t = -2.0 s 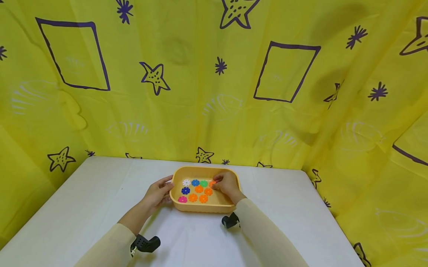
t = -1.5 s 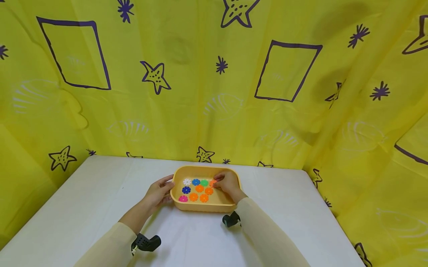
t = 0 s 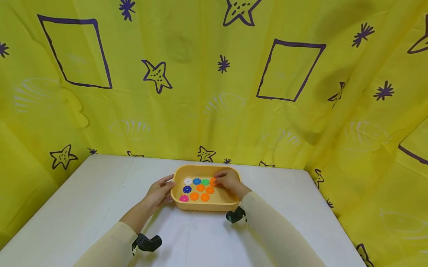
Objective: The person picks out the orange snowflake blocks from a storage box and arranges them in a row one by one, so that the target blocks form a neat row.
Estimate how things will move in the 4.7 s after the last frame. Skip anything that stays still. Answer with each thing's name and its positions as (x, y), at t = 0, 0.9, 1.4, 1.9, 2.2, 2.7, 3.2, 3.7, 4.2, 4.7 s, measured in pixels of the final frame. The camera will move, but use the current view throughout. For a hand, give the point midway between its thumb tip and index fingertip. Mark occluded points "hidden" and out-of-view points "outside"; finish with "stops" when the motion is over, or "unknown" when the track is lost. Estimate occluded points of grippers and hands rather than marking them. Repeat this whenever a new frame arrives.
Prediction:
orange snowflake block: (213, 182) (214, 181) (214, 181) (215, 182) (217, 181) (220, 180) (223, 181) (227, 179) (232, 179) (236, 179)
right hand: (218, 180) (218, 179) (218, 180) (220, 180) (222, 180) (225, 179) (229, 179) (233, 177) (237, 177) (241, 178)

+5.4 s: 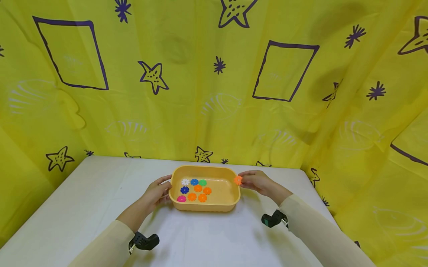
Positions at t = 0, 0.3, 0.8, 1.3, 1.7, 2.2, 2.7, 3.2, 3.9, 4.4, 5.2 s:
orange snowflake block: (238, 180) (240, 181) (242, 181) (245, 181) (247, 180) (248, 180) (248, 182) (248, 184) (247, 185) stops
right hand: (243, 179) (244, 179) (246, 180) (250, 180) (252, 178) (253, 179) (253, 181) (252, 182) (252, 184) (253, 185) (256, 185)

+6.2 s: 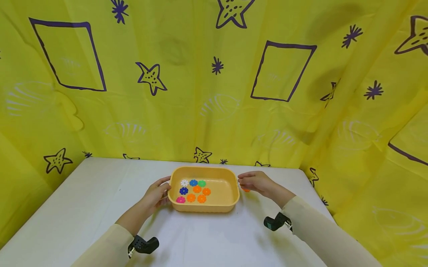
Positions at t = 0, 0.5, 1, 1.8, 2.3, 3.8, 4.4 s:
right hand: (242, 180) (238, 181) (233, 182) (224, 183) (220, 184) (213, 187) (211, 188)

